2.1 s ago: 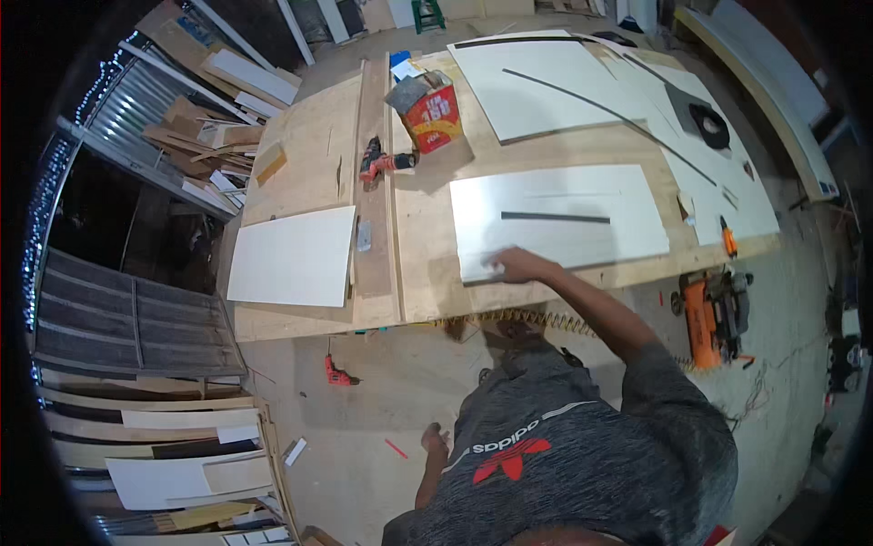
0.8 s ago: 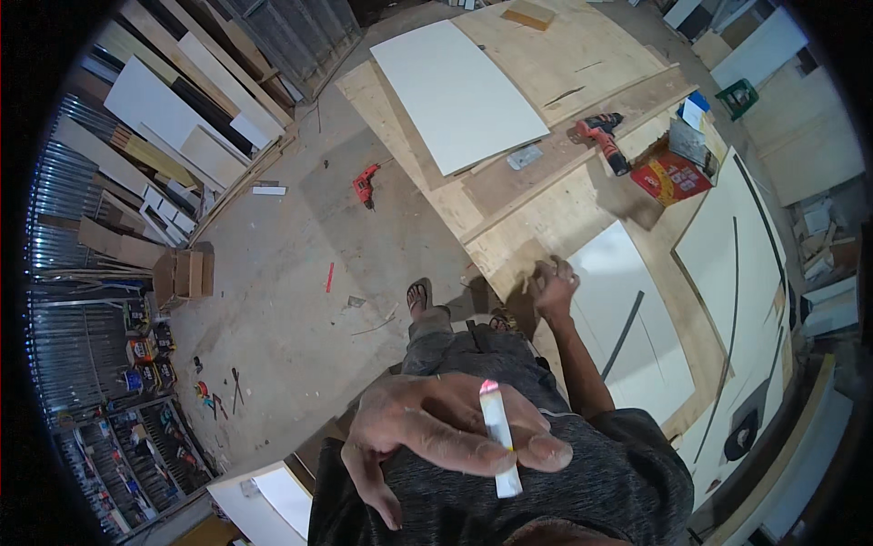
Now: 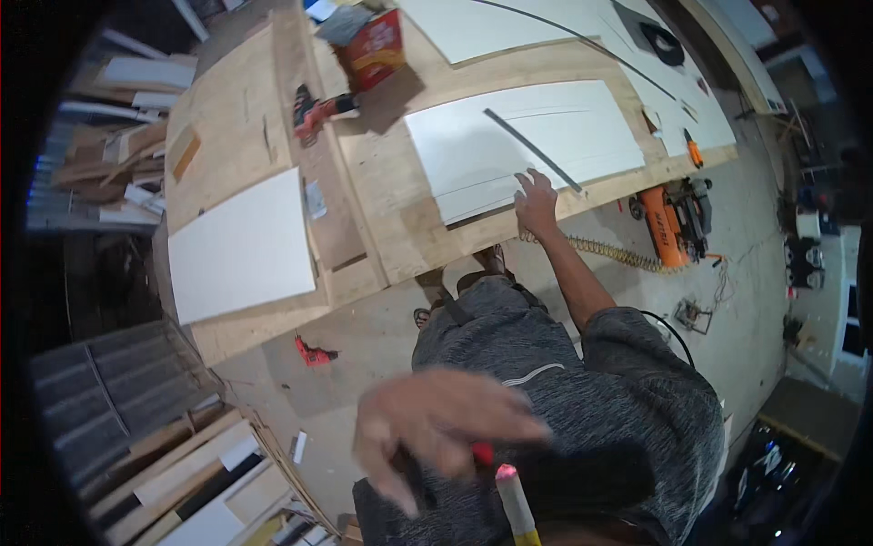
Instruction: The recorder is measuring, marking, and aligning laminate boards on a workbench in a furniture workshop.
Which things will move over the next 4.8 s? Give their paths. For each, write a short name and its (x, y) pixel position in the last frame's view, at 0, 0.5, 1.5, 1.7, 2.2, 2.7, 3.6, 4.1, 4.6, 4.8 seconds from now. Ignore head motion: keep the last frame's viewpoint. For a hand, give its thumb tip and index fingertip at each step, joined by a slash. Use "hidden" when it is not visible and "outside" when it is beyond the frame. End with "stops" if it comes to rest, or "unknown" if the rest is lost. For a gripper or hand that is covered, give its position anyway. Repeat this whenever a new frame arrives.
short dark edge-banding strip: (533, 149) (532, 139) (518, 100) stops
medium grey and white edge-banding strip: hidden (544, 182) (544, 182) (544, 182) (545, 180) (550, 162) (550, 170) (547, 141) stops
left hand: (412, 462)/(491, 402) (479, 217)/(442, 196) (359, 234)/(380, 204) (385, 252)/(407, 231) (434, 219)/(429, 219) (447, 224)/(423, 215) (474, 202)/(463, 194) (432, 179)/(399, 189) (435, 157)/(412, 168) (451, 147)/(423, 162)
right hand: (518, 195)/(520, 174) (547, 159)/(549, 155) (393, 212)/(381, 197) (452, 173)/(451, 152) (519, 186)/(518, 183) (520, 178)/(516, 169) (564, 186)/(561, 172) (608, 139)/(628, 139) (601, 130)/(623, 133) (610, 123)/(631, 129)

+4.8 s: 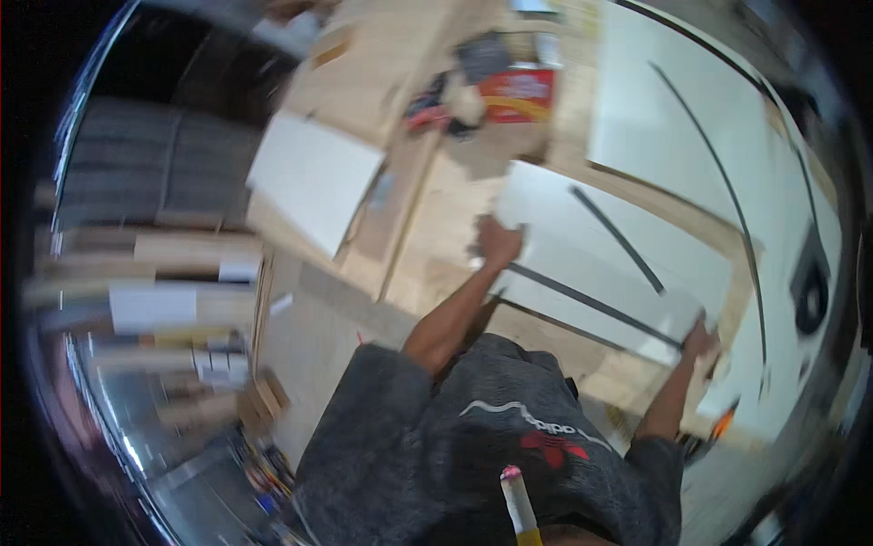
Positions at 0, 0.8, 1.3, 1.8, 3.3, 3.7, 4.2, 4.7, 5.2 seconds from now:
small white laminate board: (610, 262) (586, 245) stops
left hand: (530, 228)/(499, 219) (413, 294)/(399, 279) (288, 328)/(294, 322) (189, 329)/(196, 307) (246, 134)/(248, 126) (283, 92)/(286, 85) outside outside outside
right hand: (701, 319)/(713, 340) (459, 247)/(457, 227) (311, 299)/(313, 294) (386, 275)/(392, 271) (299, 155)/(308, 157) (313, 92)/(323, 91) (334, 72)/(338, 75) outside outside

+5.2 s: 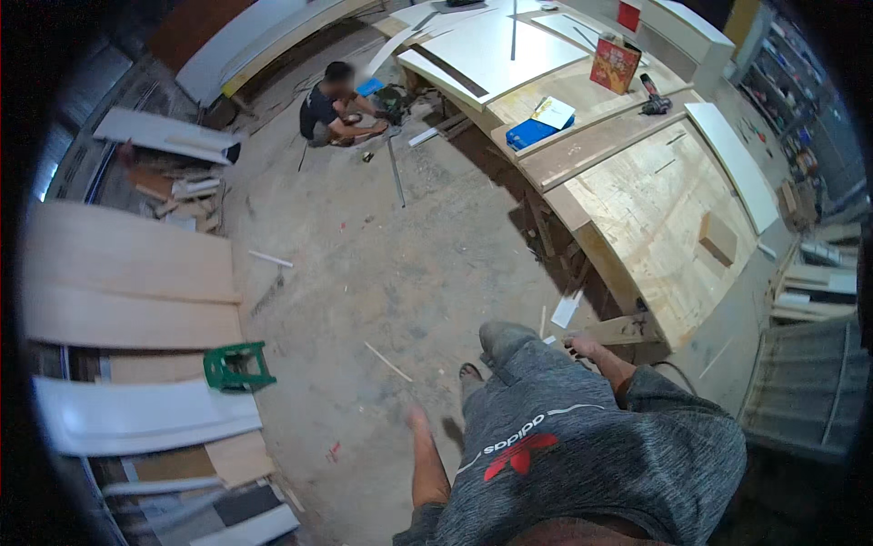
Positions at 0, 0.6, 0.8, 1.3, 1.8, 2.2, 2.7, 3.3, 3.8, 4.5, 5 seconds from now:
lit cigarette: hidden (459, 102) (454, 79) outside outside (409, 15) stops
long dark edge-banding strip: (514, 27) (514, 27) (514, 27) (514, 27) (514, 27) (536, 57) (550, 56) (589, 69) (611, 87) stops
blue and white flat package: (540, 124) (540, 124) (540, 124) (540, 124) (540, 124) (540, 124) (540, 124) (540, 124) (561, 119) (568, 103) (631, 184)
large thick white panel: (498, 49) (498, 49) (498, 49) (498, 49) (498, 49) (498, 49) (498, 49) (518, 63) (518, 77) stops
left hand: (408, 396)/(409, 397) (450, 104)/(456, 87) (444, 80)/(453, 73) outside outside (422, 51)/(433, 59) (446, 100)/(450, 111) (434, 76)/(443, 85) (429, 72)/(437, 82) (435, 86)/(440, 104) (437, 86)/(440, 103)
right hand: (565, 340)/(566, 344) (497, 164)/(499, 162) (488, 115)/(493, 116) (494, 97)/(507, 90) (498, 88)/(512, 88) (525, 64)/(539, 59) (555, 71)/(560, 72) (623, 116)/(633, 119) (569, 124)/(596, 133) (565, 117)/(605, 122) (628, 193)/(661, 198)

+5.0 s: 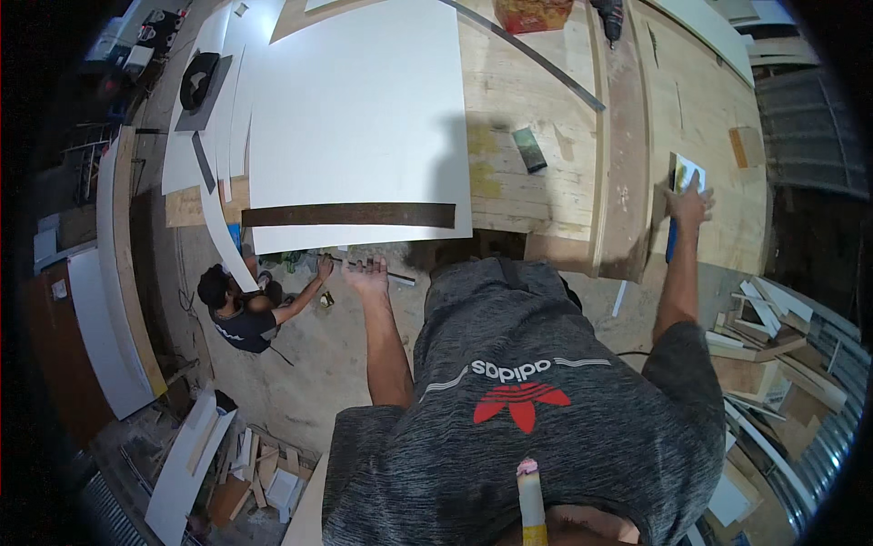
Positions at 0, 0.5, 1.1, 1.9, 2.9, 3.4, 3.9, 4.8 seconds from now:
small green rectangular scraper: (529, 150) (558, 150) (568, 154) stops
wide brown and white laminate strip: (348, 214) (348, 214) (340, 214) (354, 203) (570, 122) (568, 143) (560, 136) (555, 140)
large thick white panel: (357, 116) (369, 124) (382, 114) (378, 109) (350, 97) (303, 51) (300, 48) (276, 73)
left hand: (345, 253)/(362, 252) (302, 257)/(313, 248) (298, 242)/(309, 234) (309, 245)/(324, 232) (230, 228)/(239, 198) (136, 186)/(136, 161) (147, 172)/(147, 142) (172, 187)/(170, 153)
right hand: (665, 188)/(696, 170) (559, 166)/(575, 148) (426, 234)/(417, 195) (456, 227)/(439, 193) (603, 239)/(626, 221) (594, 255)/(618, 231) (511, 103)/(533, 73) (550, 145)/(559, 137)

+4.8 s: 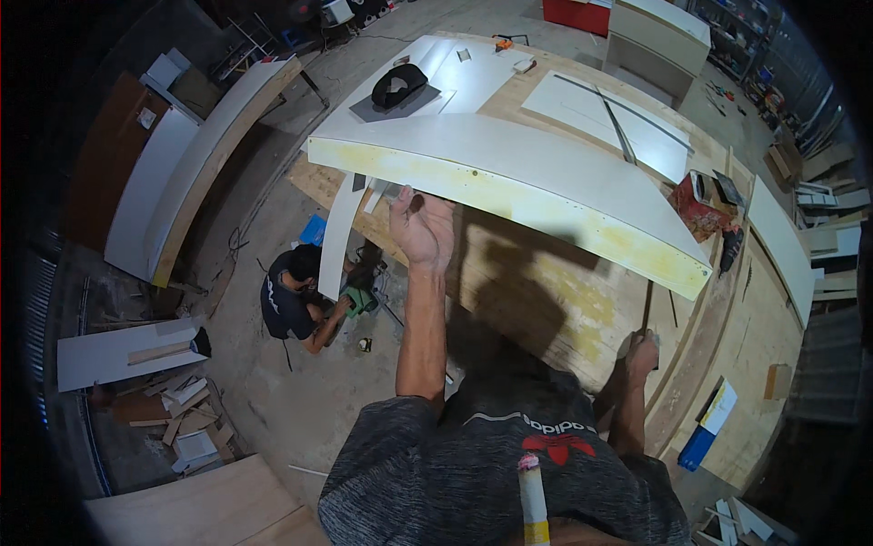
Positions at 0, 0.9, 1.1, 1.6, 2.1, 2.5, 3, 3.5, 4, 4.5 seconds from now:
wide brown and white laminate strip: (644, 334) (683, 349) (665, 363) (628, 431) (602, 437) (513, 410) (486, 401) (602, 436) (573, 523) (544, 528)
large thick white panel: (525, 175) (514, 257) (516, 258) (526, 281) (519, 300) (498, 333) stops
left hand: (404, 189)/(415, 157) (433, 324)/(466, 319) (446, 334)/(478, 327) (477, 325)/(481, 318) (490, 343)/(463, 340) (472, 394)/(476, 386) (431, 373)/(435, 368) (410, 295)/(428, 271) (333, 313)/(357, 290) (285, 311)/(301, 289)
right hand: (638, 337)/(646, 332) (687, 356)/(679, 357) (673, 362)/(664, 366) (633, 444)/(631, 439) (610, 453)/(612, 445) (545, 428)/(545, 411) (503, 429)/(515, 399) (637, 496)/(670, 502) outside outside

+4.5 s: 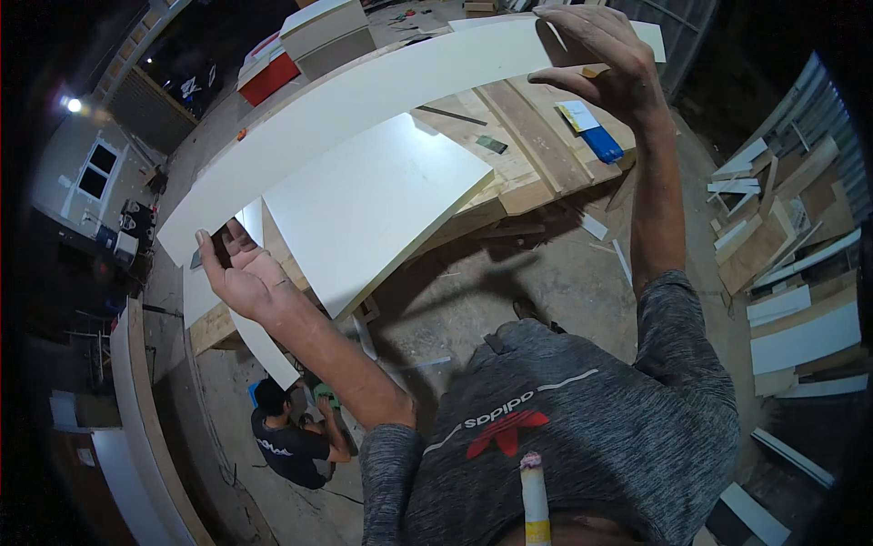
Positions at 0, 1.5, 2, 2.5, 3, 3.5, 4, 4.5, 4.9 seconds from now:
wide brown and white laminate strip: (389, 85) (432, 269) (426, 275) (410, 277) stops
left hand: (204, 233)/(209, 227) (377, 316)/(380, 313) (373, 313)/(373, 310) (359, 314)/(362, 311) (345, 319)/(345, 315) (345, 314)/(348, 313) (346, 314)/(349, 314) (346, 316)/(349, 315) (343, 321)/(346, 319)
right hand: (538, 79)/(551, 17) (476, 239)/(463, 223) (480, 211)/(477, 220) (473, 209)/(472, 212) (469, 206)/(472, 207) (468, 206)/(474, 205) (473, 206)/(474, 208) (480, 204)/(517, 187) (449, 253)/(441, 240)

